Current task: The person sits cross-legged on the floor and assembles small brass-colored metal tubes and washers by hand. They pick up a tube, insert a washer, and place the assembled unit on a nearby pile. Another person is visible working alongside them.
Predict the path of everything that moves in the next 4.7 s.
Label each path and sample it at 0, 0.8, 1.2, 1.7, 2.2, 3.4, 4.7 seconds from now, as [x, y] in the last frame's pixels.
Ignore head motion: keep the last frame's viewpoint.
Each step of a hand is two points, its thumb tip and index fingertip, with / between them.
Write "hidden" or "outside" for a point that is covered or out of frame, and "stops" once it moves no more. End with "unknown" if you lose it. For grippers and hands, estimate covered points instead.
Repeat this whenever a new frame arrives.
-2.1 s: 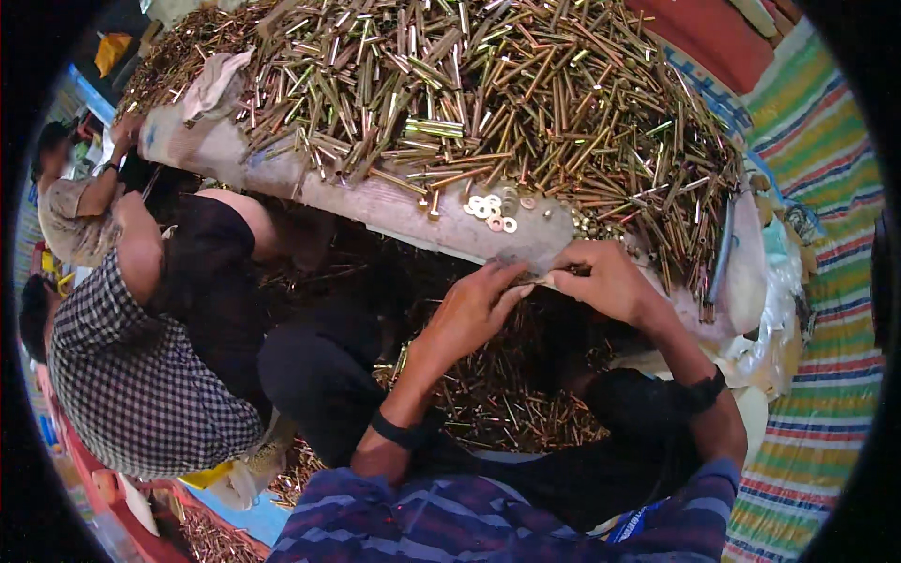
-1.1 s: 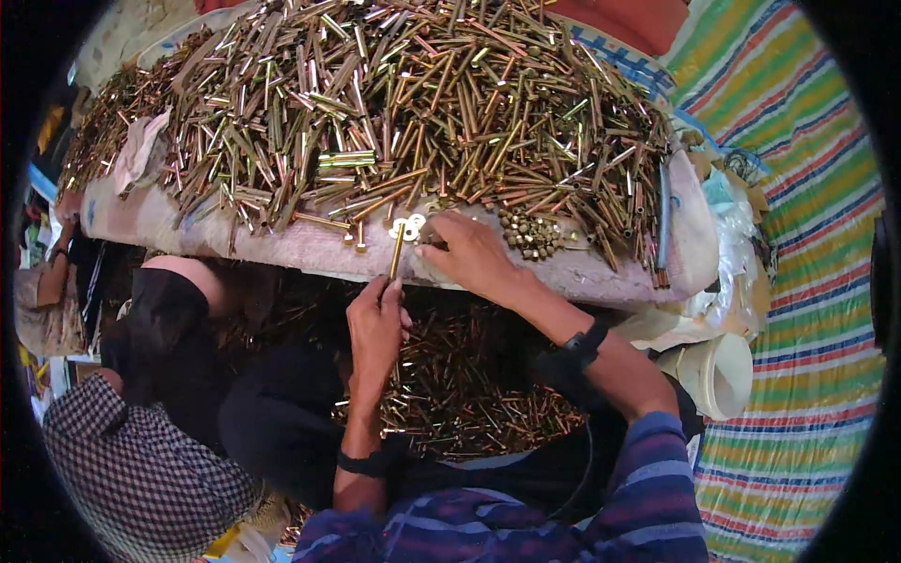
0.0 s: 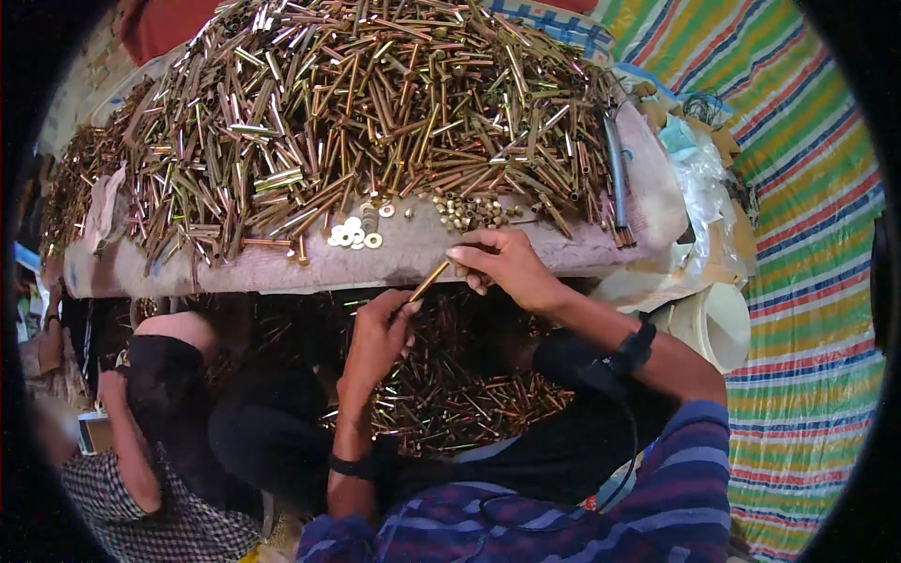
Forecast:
brass-colored bolt: [428, 281] [462, 284] [451, 279] [455, 278] [454, 282] [443, 262] [422, 276]
small brass washer: [452, 256] [458, 292] [440, 300] [443, 298] [439, 303] [431, 273] hidden
brass-colored metal tube: [556, 218] [556, 218] [562, 215] [526, 224] [495, 239] [457, 244] [421, 277]
left hand: [415, 306]/[419, 302] [450, 310]/[456, 309] [439, 307]/[445, 309] [441, 305]/[445, 306] [439, 310]/[442, 313] [432, 296]/[415, 265] [418, 305]/[425, 300]
right hand: [456, 251]/[451, 258] [472, 287]/[466, 282] [552, 225]/[564, 216] [524, 228]/[528, 226] [492, 244]/[489, 246] [465, 230]/[461, 239] [478, 256]/[476, 238]

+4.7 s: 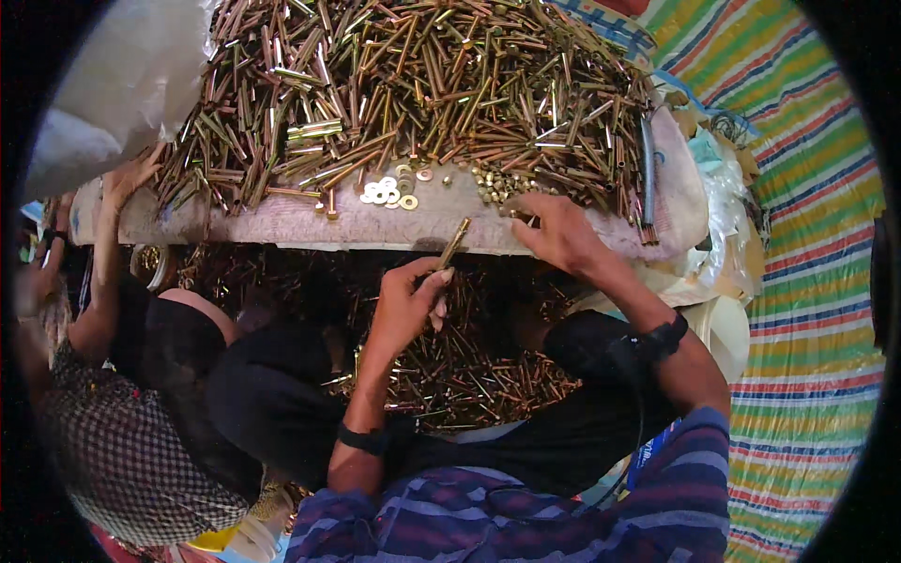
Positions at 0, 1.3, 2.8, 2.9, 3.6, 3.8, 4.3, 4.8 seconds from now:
brass-colored metal tube: [453, 245] [454, 254] [460, 263] [460, 263] [462, 268] [462, 270] stops
small brass cone nut: hidden [517, 212] [488, 240] [488, 240] [490, 246] stops
left hand: [446, 273]/[453, 270] [452, 272]/[454, 271] [455, 281]/[459, 280] [455, 281]/[459, 280] [455, 285]/[459, 283] [455, 290]/[458, 292] [456, 289]/[459, 292] [458, 290]/[457, 301]
right hand: [512, 231]/[511, 213] [515, 222]/[522, 210] [491, 241]/[484, 236] [491, 241]/[484, 236] [497, 245]/[488, 243] [496, 247]/[488, 245] [495, 249]/[489, 246] [500, 252]/[495, 252]

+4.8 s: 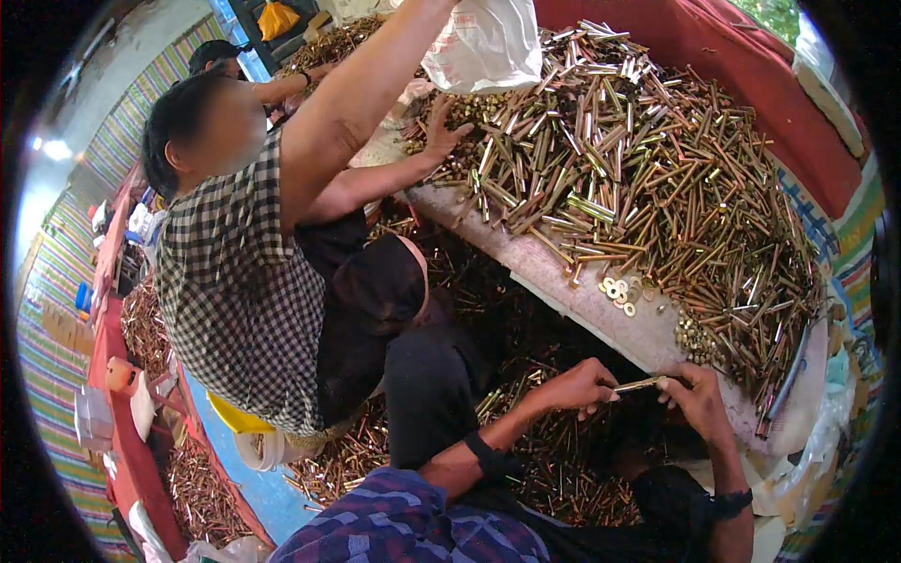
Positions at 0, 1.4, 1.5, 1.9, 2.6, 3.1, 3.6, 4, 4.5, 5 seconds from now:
brass-colored metal tube: [635, 386] [627, 370] [626, 369] [620, 370] [628, 373] [625, 373] [620, 371] [622, 371] [621, 363] [625, 393]
left hand: [619, 395]/[610, 402] [616, 344]/[612, 367] [615, 339]/[611, 364] [612, 339]/[605, 362] [616, 346]/[607, 368] [614, 346]/[608, 366] [613, 341]/[605, 365] [614, 340]/[608, 365] [612, 334]/[606, 361] [614, 347]/[606, 374]
right hand: [666, 383]/[662, 381] [655, 372]/[654, 394] [654, 373]/[652, 394] [647, 380]/[648, 405] [652, 384]/[655, 386] [653, 382]/[655, 398] [648, 385]/[645, 400] [648, 378]/[644, 400] [649, 368]/[645, 394] [648, 384]/[653, 423]

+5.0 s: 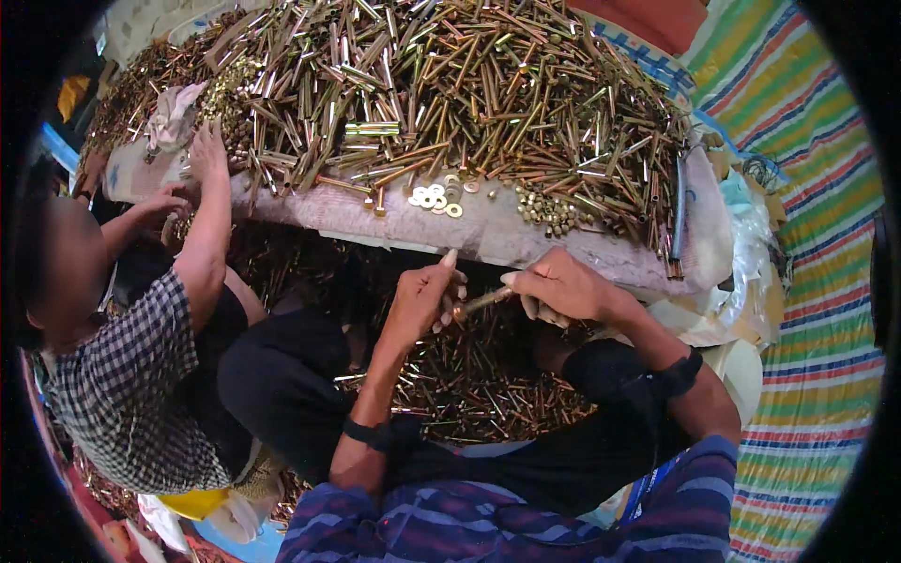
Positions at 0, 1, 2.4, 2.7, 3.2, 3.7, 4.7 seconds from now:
brass-colored bolt: hidden [439, 155] [446, 249] [436, 244] [441, 246] [486, 272] [496, 277]
small brass washer: hidden hidden hidden hidden [470, 213] [509, 260] [492, 290]
left hand: [453, 257]/[463, 287] [447, 256]/[451, 272] [451, 256]/[459, 277] [449, 261]/[450, 274] [454, 267]/[456, 277] [480, 297]/[484, 297] [493, 304]/[496, 300]
right hand: [505, 280]/[536, 317] [465, 156]/[474, 151] [557, 241]/[561, 226] [473, 224]/[482, 209] [468, 215]/[481, 209] [513, 260]/[506, 262] [516, 294]/[508, 291]

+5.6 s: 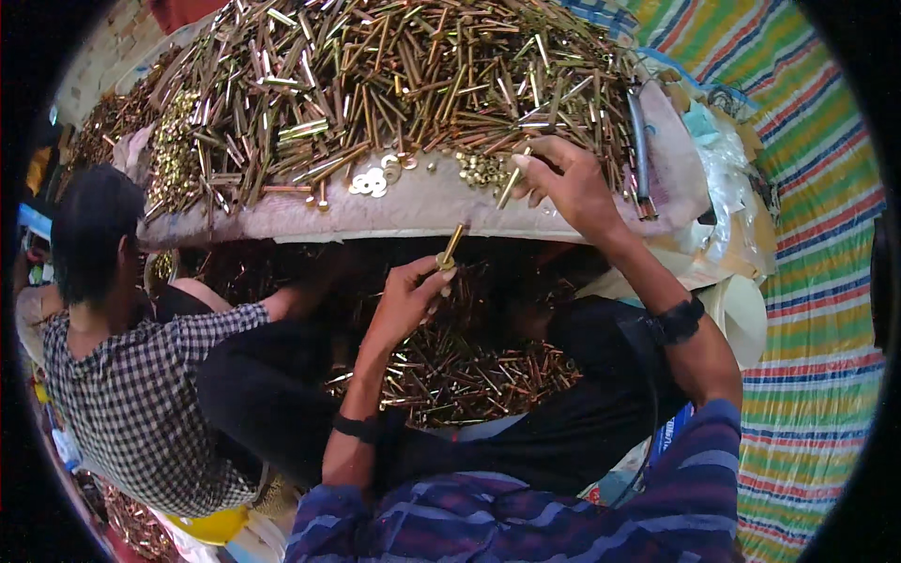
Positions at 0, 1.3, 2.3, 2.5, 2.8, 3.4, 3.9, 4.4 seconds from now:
brass-colored bolt: [452, 246] [469, 247] [443, 242] [445, 211] [437, 215] [422, 224] [409, 213] [413, 221]
small brass washer: [445, 262] [460, 264] [442, 253] [439, 219] hidden hidden hidden hidden
brass-colored metal tube: [512, 182] [499, 205] [448, 224] [457, 188] [447, 166] [425, 207] [409, 212] [413, 221]
left hand: [449, 272]/[456, 273] [464, 273]/[469, 269] [451, 256]/[449, 246] [438, 237]/[428, 218] [418, 235]/[413, 222] [431, 238]/[430, 224] [418, 233]/[427, 246] [421, 243]/[427, 250]
right hand: [522, 163]/[518, 153] [516, 180]/[507, 180] [450, 199]/[449, 206] [471, 146]/[465, 159] [451, 139]/[463, 137] [418, 194]/[429, 199] [441, 173]/[446, 160] [440, 190]/[444, 173]

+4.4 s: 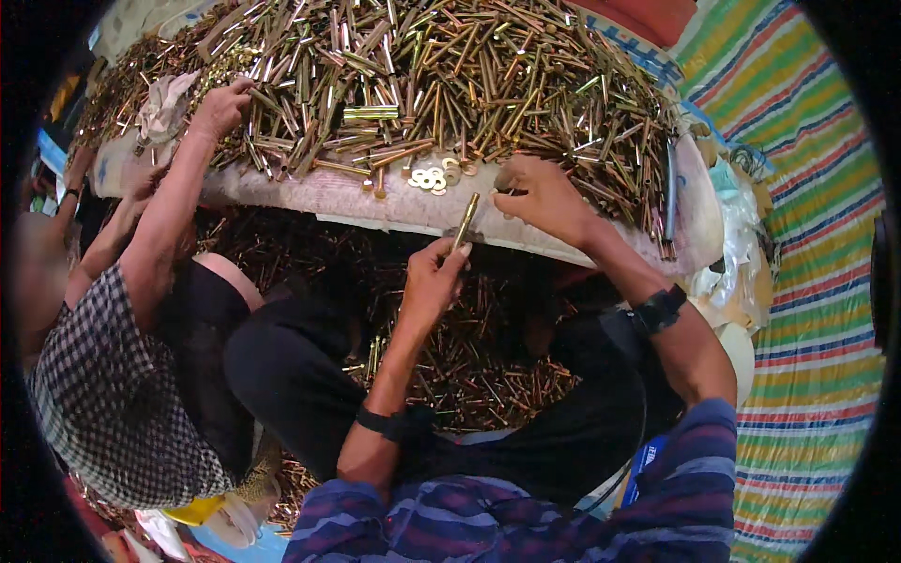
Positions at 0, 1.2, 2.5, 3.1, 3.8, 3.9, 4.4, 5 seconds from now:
brass-colored bolt: [465, 225] [493, 247] hidden hidden hidden hidden hidden hidden
brass-colored metal tube: [465, 225] [491, 248] [520, 247] [521, 259] [519, 269] stops
small brass cone nut: [497, 191] [532, 227] [555, 243] [556, 251] [551, 260] [550, 259] [542, 268] hidden
left hand: [470, 248]/[472, 255] [480, 272]/[475, 277] [500, 262]/[483, 269] [504, 278]/[490, 284] [504, 288]/[490, 295] [505, 287]/[490, 293] [499, 289]/[483, 295] [507, 284]/[493, 287]
right hand: [499, 201]/[504, 185] [542, 232]/[544, 218] [565, 245]/[560, 241] [561, 258]/[555, 249] [559, 265]/[553, 259] [559, 265]/[552, 260] [551, 270]/[556, 276] [549, 265]/[553, 275]

